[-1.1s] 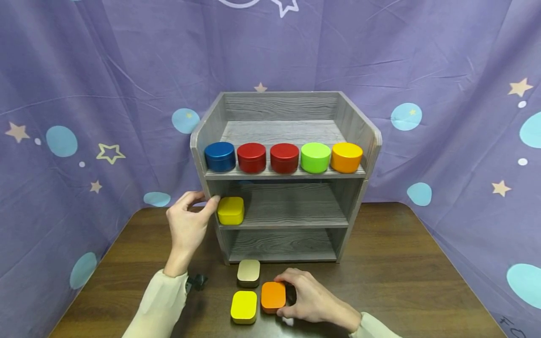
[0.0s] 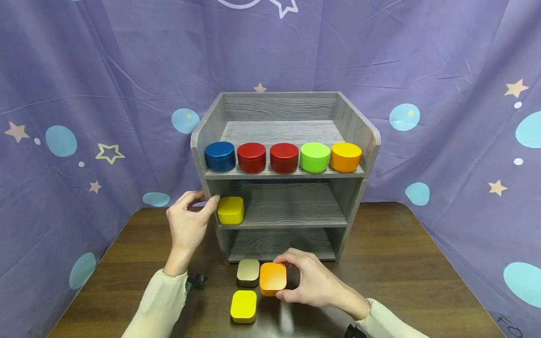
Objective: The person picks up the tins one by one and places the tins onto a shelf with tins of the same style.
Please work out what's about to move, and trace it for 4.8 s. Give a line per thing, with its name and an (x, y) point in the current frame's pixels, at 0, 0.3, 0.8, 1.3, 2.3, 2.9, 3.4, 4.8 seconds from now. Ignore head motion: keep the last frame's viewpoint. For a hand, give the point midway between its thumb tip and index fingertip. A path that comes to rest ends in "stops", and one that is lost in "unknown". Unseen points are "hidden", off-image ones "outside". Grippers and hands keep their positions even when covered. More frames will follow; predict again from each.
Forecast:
orange square tin: (273, 279) (271, 272) (271, 255) (271, 244) (268, 228) (266, 223) (263, 219) (260, 211)
right hand: (268, 280) (267, 274) (267, 257) (267, 245) (264, 228) (262, 223) (260, 219) (257, 209)

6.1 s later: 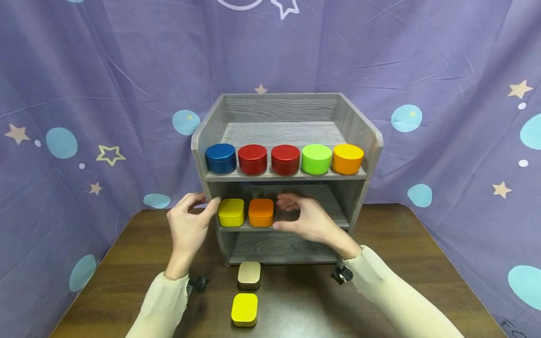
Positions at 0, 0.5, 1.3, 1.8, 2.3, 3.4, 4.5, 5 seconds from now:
right hand: (270, 211) (281, 219) (277, 248) (266, 270) (259, 283) (248, 300) (241, 311) (240, 312)

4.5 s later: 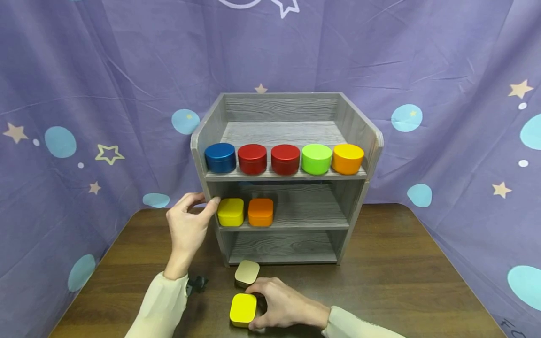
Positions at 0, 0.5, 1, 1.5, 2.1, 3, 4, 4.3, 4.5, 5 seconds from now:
yellow square tin: (243, 310) (242, 311) (242, 306) (247, 294) (257, 276) (281, 245) (290, 221) (291, 219) stops
right hand: (241, 311) (240, 312) (240, 307) (246, 295) (255, 278) (278, 244) (289, 221) (290, 218) (290, 217) (290, 214)

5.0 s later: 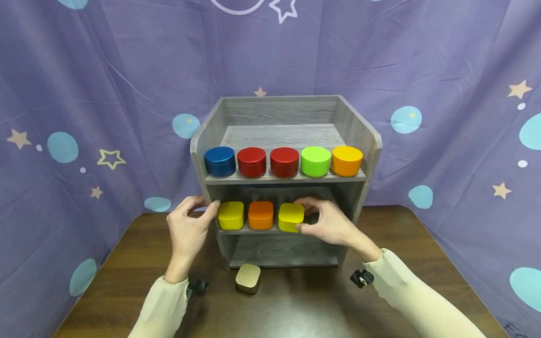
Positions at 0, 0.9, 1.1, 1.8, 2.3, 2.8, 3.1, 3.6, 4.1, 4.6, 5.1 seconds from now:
right hand: (290, 216) (291, 214) (292, 212) (300, 211) (295, 227) (278, 259) (271, 267) (257, 270) (252, 275) (247, 279) (244, 277)

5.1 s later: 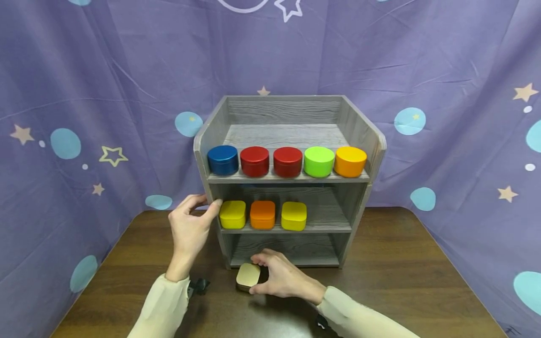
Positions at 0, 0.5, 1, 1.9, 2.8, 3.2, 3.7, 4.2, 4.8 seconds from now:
gold square tin: (249, 277) (249, 277) (249, 277) (252, 278) (261, 276) (270, 271) (287, 263) (306, 256) (323, 241)
right hand: (244, 276) (243, 277) (243, 277) (245, 279) (256, 276) (265, 272) (281, 264) (299, 255) (315, 240)

